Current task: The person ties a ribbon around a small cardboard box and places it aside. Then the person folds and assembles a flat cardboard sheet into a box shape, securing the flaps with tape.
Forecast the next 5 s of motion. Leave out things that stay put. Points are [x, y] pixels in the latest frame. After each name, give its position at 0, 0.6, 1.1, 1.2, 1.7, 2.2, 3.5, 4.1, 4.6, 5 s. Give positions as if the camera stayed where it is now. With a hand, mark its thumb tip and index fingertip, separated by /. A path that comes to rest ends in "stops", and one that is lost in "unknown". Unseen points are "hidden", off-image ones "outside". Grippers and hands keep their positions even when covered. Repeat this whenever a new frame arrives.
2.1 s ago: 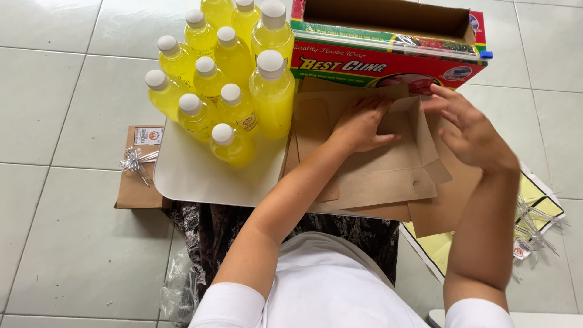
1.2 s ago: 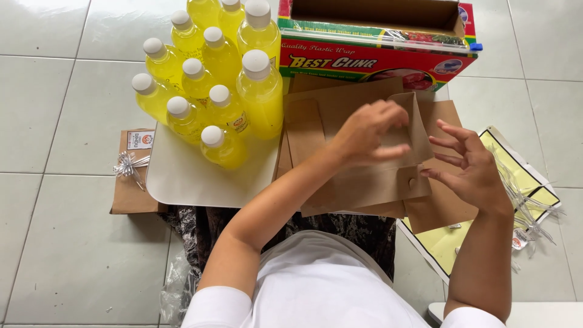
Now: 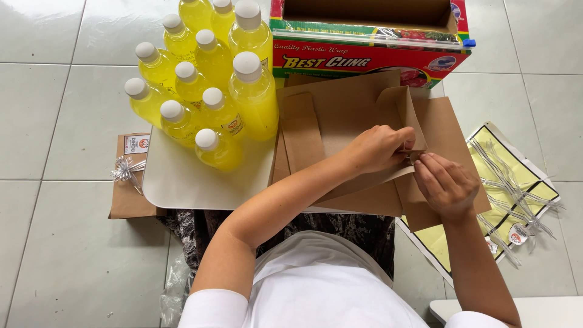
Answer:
brown folding cardboard box: [353, 135] [352, 135] [352, 135] [352, 135] [352, 134] [352, 134] [419, 149] [381, 155] [374, 131] [370, 123]
left hand: [403, 156]/[403, 146] [403, 154]/[412, 141] [400, 159]/[412, 146] [399, 159]/[411, 146] [396, 161]/[411, 153] [405, 180]/[407, 160] [397, 191]/[394, 192] [360, 136]/[373, 135] [362, 191]/[358, 179] [331, 154]/[334, 151]
right hand: [419, 158]/[416, 161] [415, 158]/[414, 156] [415, 155]/[416, 152] [416, 155]/[416, 152] [420, 159]/[415, 154] [418, 151]/[425, 152] [483, 185]/[492, 152] [404, 204]/[414, 156] [400, 168]/[400, 172] [351, 168]/[362, 154]

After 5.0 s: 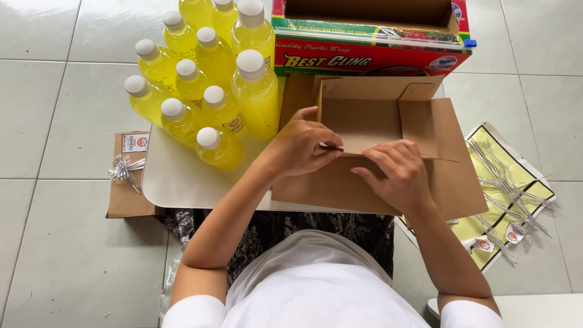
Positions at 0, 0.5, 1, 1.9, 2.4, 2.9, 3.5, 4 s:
brown folding cardboard box: [372, 123] [372, 118] [371, 112] stops
left hand: [333, 153]/[336, 150] [326, 136]/[332, 135] [332, 134]/[338, 134] [334, 132]/[334, 135] [334, 133]/[332, 136] [337, 134]/[332, 135] stops
right hand: [353, 167]/[364, 153] [330, 157]/[330, 151] [338, 151]/[335, 145] [342, 151]/[337, 143] [340, 148]/[338, 140] [340, 147]/[337, 139] [342, 147]/[338, 143] [343, 147]/[339, 146]

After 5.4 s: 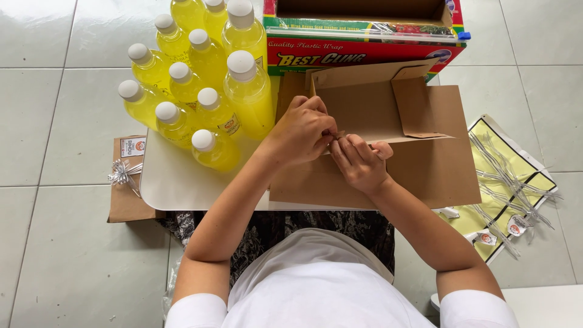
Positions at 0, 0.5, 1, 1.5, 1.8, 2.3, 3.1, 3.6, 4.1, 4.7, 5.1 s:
brown folding cardboard box: [369, 108] [369, 107] [368, 107] [369, 107] [369, 107] [370, 107] [366, 110] [362, 112] [363, 119] [371, 123] [373, 126]
left hand: [329, 138]/[329, 136] [326, 139]/[326, 138] [325, 137]/[328, 137] [324, 143]/[326, 142] [327, 145]/[328, 143] [328, 139]/[332, 136] [316, 141]/[320, 134] [365, 130]/[358, 123] [362, 151]/[352, 124] [347, 161]/[372, 101] [348, 165]/[372, 99]
right hand: [339, 147]/[334, 143] [339, 148]/[331, 142] [339, 150]/[330, 140] [336, 146]/[328, 140] [338, 149]/[330, 144] [339, 144]/[333, 138] [377, 158]/[392, 106] [427, 129]/[441, 108] [387, 122]/[409, 98] [433, 93]/[431, 73] [430, 91]/[422, 81]

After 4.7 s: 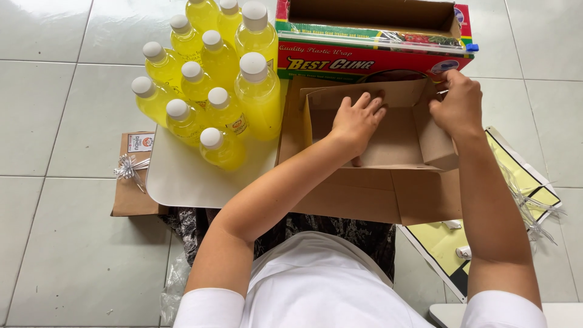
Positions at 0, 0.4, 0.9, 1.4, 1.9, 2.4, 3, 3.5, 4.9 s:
left hand: [351, 166]/[377, 108] [352, 170]/[377, 105] [355, 172]/[377, 102] [352, 171]/[373, 109] [371, 144]/[398, 109] [382, 176]/[390, 121] [379, 173]/[377, 123] [375, 171]/[375, 122] [395, 186]/[376, 127]
right hand: [439, 102]/[437, 82] [435, 99]/[428, 89] [445, 100]/[433, 93] [443, 106]/[426, 99] [422, 107]/[418, 81] [439, 105]/[422, 83] [449, 120]/[446, 96] [462, 169]/[438, 155] [434, 145]/[426, 142]

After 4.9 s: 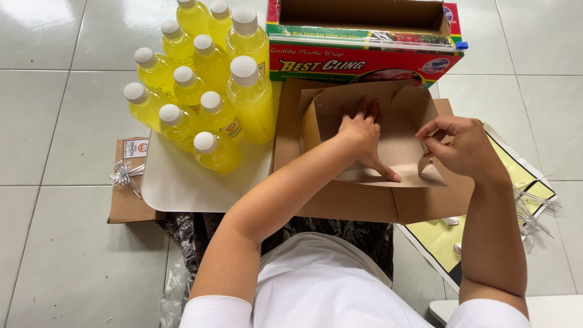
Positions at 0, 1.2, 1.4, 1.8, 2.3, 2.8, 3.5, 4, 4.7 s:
brown folding cardboard box: [375, 137] [356, 144] [352, 143] [340, 135] [335, 131] [336, 131] [337, 131] [338, 130] [354, 134]
left hand: [392, 184]/[372, 126] [387, 183]/[356, 127] [392, 169]/[359, 121] [388, 128]/[385, 131] [388, 125]/[386, 127] [388, 136]/[395, 130] [388, 136]/[400, 128] [388, 142]/[407, 132] [347, 86]/[345, 61]
right hand: [430, 143]/[423, 140] [421, 146]/[420, 138] [411, 139]/[413, 135] [403, 148]/[416, 112] [407, 141]/[406, 139] [399, 138]/[404, 138] [403, 130]/[398, 131] [408, 129]/[410, 128] [424, 122]/[426, 123]

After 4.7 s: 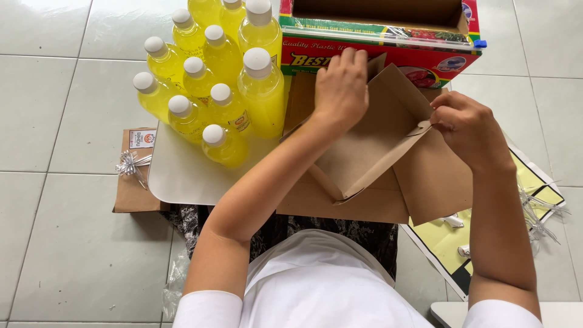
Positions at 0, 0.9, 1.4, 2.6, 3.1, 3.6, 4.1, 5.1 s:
brown folding cardboard box: [363, 132] [363, 151] [365, 159] [364, 162] stops
left hand: [357, 83]/[356, 58] [359, 92]/[368, 79] [370, 92]/[371, 96] [370, 100]/[368, 99] [375, 99]/[369, 102] [370, 103]/[368, 105] [372, 100]/[368, 104] [366, 101]/[366, 105]
right hand: [435, 122]/[436, 123] [383, 97]/[381, 97] [385, 84]/[387, 94] [386, 90]/[378, 100] [383, 94]/[379, 101] stops

